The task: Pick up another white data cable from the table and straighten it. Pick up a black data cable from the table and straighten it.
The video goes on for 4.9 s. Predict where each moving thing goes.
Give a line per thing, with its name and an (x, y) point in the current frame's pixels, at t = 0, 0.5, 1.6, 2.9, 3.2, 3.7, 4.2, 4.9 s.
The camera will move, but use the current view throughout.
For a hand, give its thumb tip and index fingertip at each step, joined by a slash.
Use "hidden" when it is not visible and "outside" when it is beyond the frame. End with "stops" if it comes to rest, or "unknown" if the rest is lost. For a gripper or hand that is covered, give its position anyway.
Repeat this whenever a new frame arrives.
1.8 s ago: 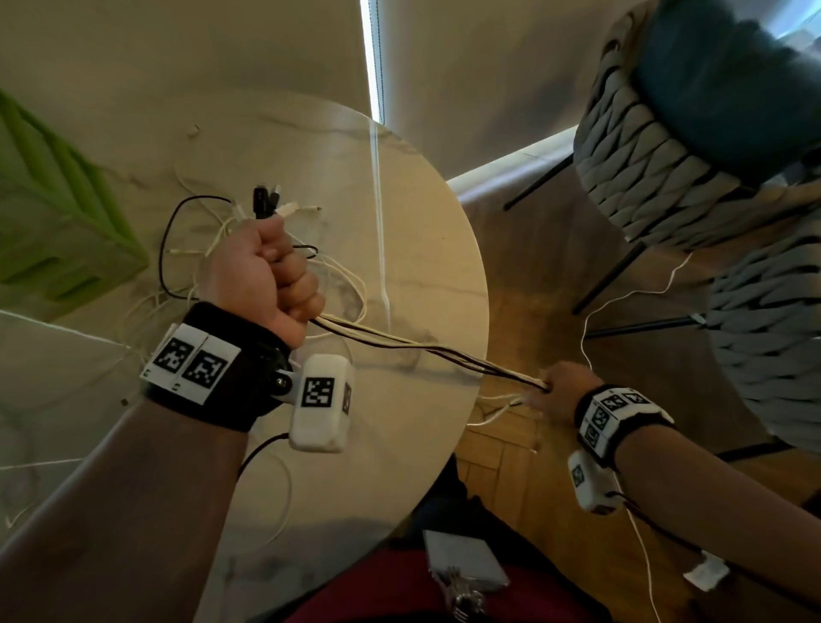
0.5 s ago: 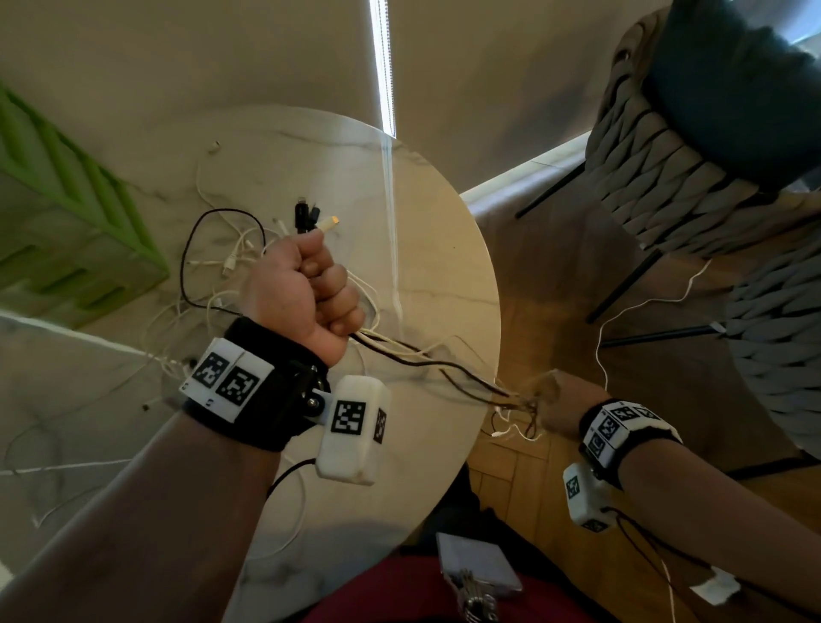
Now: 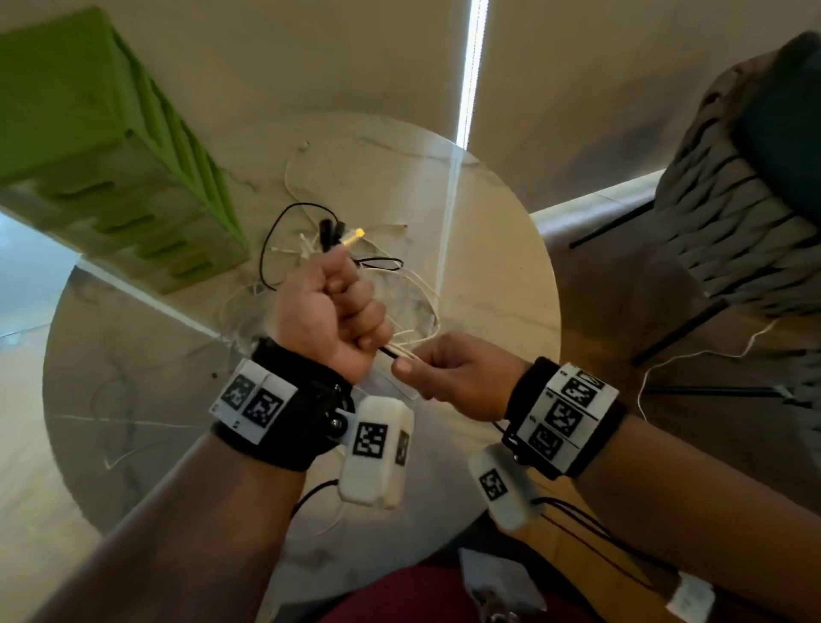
bundle of black and white cables: (391, 352) (289, 369) (230, 419) (267, 390) (267, 381) (216, 405) (291, 388) (299, 404)
white data cable: hidden (371, 342) (334, 361) (289, 364) (292, 366) (378, 302) (304, 324) (293, 312)
left hand: (344, 249)/(329, 288) (221, 296)/(222, 298) (203, 314)/(175, 346) (227, 302)/(228, 325) (206, 282)/(210, 306) (224, 302)/(193, 326) (273, 288)/(275, 311) (277, 295)/(281, 324)
right hand: (389, 366)/(422, 393) (334, 401)/(335, 424) (330, 378)/(332, 384) (282, 383)/(291, 362) (294, 375)/(296, 381) (375, 293)/(406, 306) (303, 339)/(315, 370) (290, 326)/(291, 353)

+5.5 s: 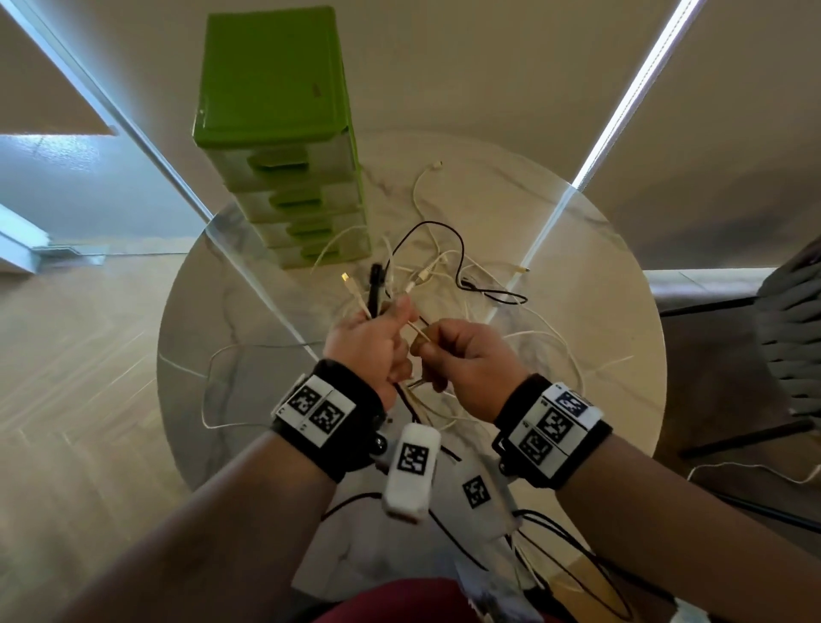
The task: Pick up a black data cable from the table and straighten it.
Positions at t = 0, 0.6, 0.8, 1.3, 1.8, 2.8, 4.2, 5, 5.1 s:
bundle of black and white cables: (407, 401) (374, 381) (409, 413) (419, 415) (415, 406) (364, 353) (394, 385) (411, 402) (398, 384)
white data cable: (416, 329) (405, 341) (426, 325) (424, 324) (413, 301) (387, 307) (409, 300) (383, 302) (415, 300)
left hand: (406, 300)/(408, 317) (359, 279)/(362, 302) (428, 319)/(422, 338) (426, 320)/(423, 336) (424, 314)/(423, 324) (327, 254)/(346, 272) (411, 286)/(402, 301) (424, 299)/(426, 313) (397, 278)/(401, 295)
right hand: (421, 342)/(419, 358) (433, 346)/(441, 375) (418, 336)/(413, 357) (418, 336)/(413, 360) (420, 325)/(424, 354) (427, 341)/(428, 354) (421, 323)/(424, 348) (428, 310)/(422, 329) (430, 317)/(426, 339)

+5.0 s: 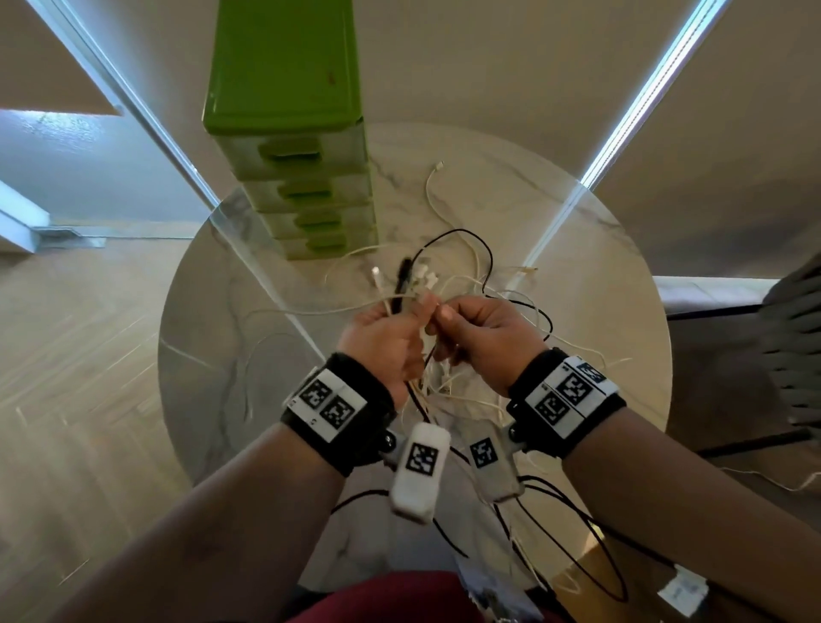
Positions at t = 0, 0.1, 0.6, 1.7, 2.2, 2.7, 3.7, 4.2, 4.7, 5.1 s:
bundle of black and white cables: (417, 402) (404, 384) (397, 397) (407, 370) (406, 386) (425, 386) (644, 495) (680, 492) (679, 495) (671, 489)
white data cable: (391, 299) (424, 299) (380, 300) (421, 307) (431, 290) (454, 308) (675, 452) (705, 452) (710, 445) (687, 455)
left hand: (433, 298)/(435, 313) (406, 276)/(410, 293) (325, 234)/(333, 254) (420, 259)/(414, 279) (416, 279)/(420, 298) (450, 275)/(449, 294) (683, 391)/(697, 415) (715, 387)/(728, 409) (717, 394)/(730, 416) (697, 383)/(716, 407)
right hand: (437, 309)/(430, 329) (438, 317)/(434, 339) (459, 349)/(463, 359) (440, 359)/(431, 374) (450, 335)/(438, 358) (469, 327)/(460, 355) (654, 498)/(646, 502) (701, 493)/(697, 506) (679, 481)/(669, 466) (681, 480)/(676, 476)

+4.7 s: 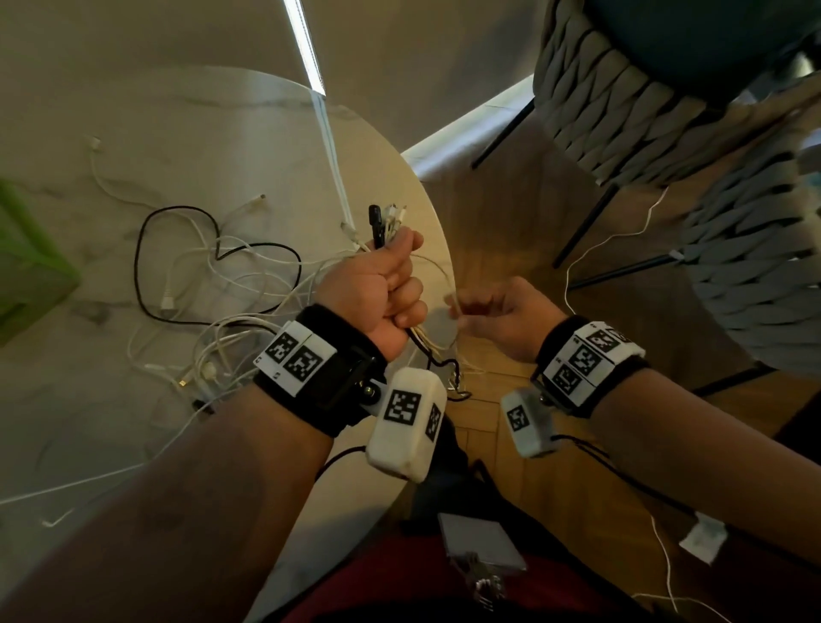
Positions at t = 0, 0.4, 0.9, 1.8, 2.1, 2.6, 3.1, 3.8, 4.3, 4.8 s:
bundle of black and white cables: (422, 344) (413, 344) (389, 381) (379, 384) (365, 358) (366, 336) (353, 356) (344, 363) (381, 380) (405, 364)
white data cable: (444, 276) (430, 298) (464, 227) (396, 275) (371, 358) (376, 331) (379, 340) (413, 364) (447, 327) (479, 316)
left hand: (405, 231)/(421, 246) (384, 232)/(402, 246) (407, 272)/(415, 293) (394, 284)/(349, 296) (301, 217)/(277, 247) (250, 220)/(226, 253) (332, 244)/(285, 270) (304, 223)/(278, 246) (374, 254)/(333, 266) (390, 234)/(346, 250)
right hand: (454, 319)/(445, 310) (456, 317)/(447, 317) (500, 269)/(490, 281) (389, 334)/(356, 315) (349, 333)/(369, 408) (429, 368)/(455, 372) (415, 356)/(460, 375) (428, 352)/(457, 385) (449, 309)/(445, 330) (493, 313)/(502, 333)

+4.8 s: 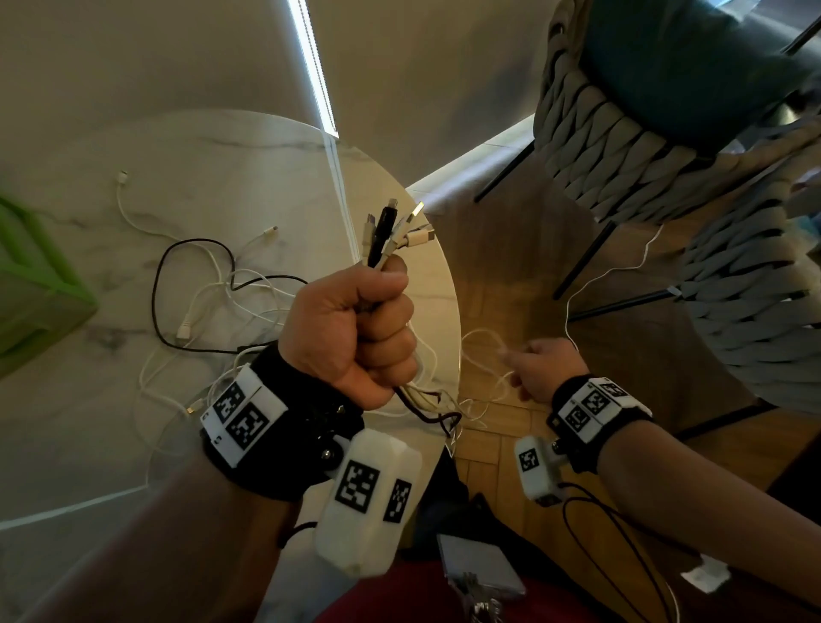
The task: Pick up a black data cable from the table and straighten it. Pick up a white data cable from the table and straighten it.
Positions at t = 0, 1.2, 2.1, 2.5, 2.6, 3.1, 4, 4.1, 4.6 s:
bundle of black and white cables: (417, 403) (152, 413) (84, 483) (131, 460) (133, 455) (165, 450) (111, 480) (128, 481) (67, 463)
white data cable: (485, 353) (198, 390) hidden hidden hidden hidden hidden hidden hidden
white data cable: hidden (331, 318) (276, 360) (98, 344) (90, 322) (75, 351) (131, 367) (105, 361) (145, 351)
left hand: (407, 282)/(363, 293) outside outside (108, 349)/(102, 336) (111, 348)/(104, 337) (98, 341)/(104, 352) (114, 349)/(96, 378) (161, 364)/(143, 377) outside
right hand: (497, 347)/(505, 367) (285, 392)/(310, 434) (295, 376)/(299, 386) (126, 337)/(110, 329) (115, 336)/(108, 316) (100, 349)/(140, 337) (174, 346)/(182, 360) (136, 348)/(142, 362) (176, 332)/(175, 344)

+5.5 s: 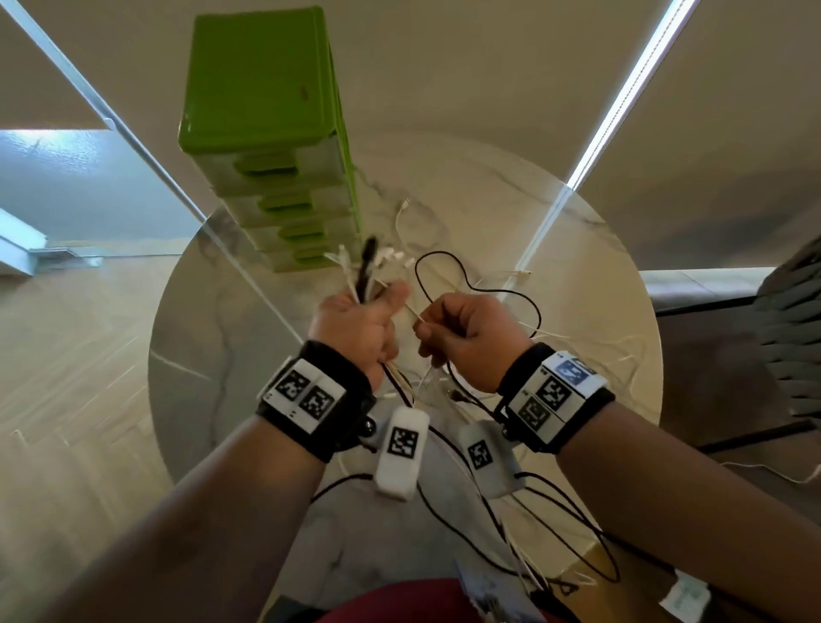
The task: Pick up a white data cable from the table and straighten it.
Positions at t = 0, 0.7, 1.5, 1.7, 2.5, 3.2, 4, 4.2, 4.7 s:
bundle of black and white cables: (395, 382) (380, 359) (398, 409) (393, 409) (393, 411) (396, 414) (389, 426) (366, 396) (362, 388)
white data cable: (410, 310) (399, 308) (420, 335) (418, 335) (420, 336) (439, 320) (419, 340) (407, 314) (407, 310)
black data cable: (439, 253) (443, 270) (435, 280) (442, 280) (442, 281) (440, 283) (442, 280) (432, 283) (432, 285)
left hand: (400, 288)/(389, 296) (363, 256)/(367, 266) (402, 309)/(409, 323) (394, 308)/(404, 321) (399, 312)/(408, 327) (391, 313)/(403, 328) (374, 325)/(389, 338) (321, 292)/(339, 308) (317, 280)/(335, 296)
right hand: (420, 327)/(423, 336) (416, 344)/(428, 343) (438, 327)/(432, 327) (431, 330)/(442, 323) (441, 338)/(453, 310) (470, 316)/(487, 296) (454, 300)/(449, 302) (469, 314)/(466, 319) (472, 313)/(469, 324)

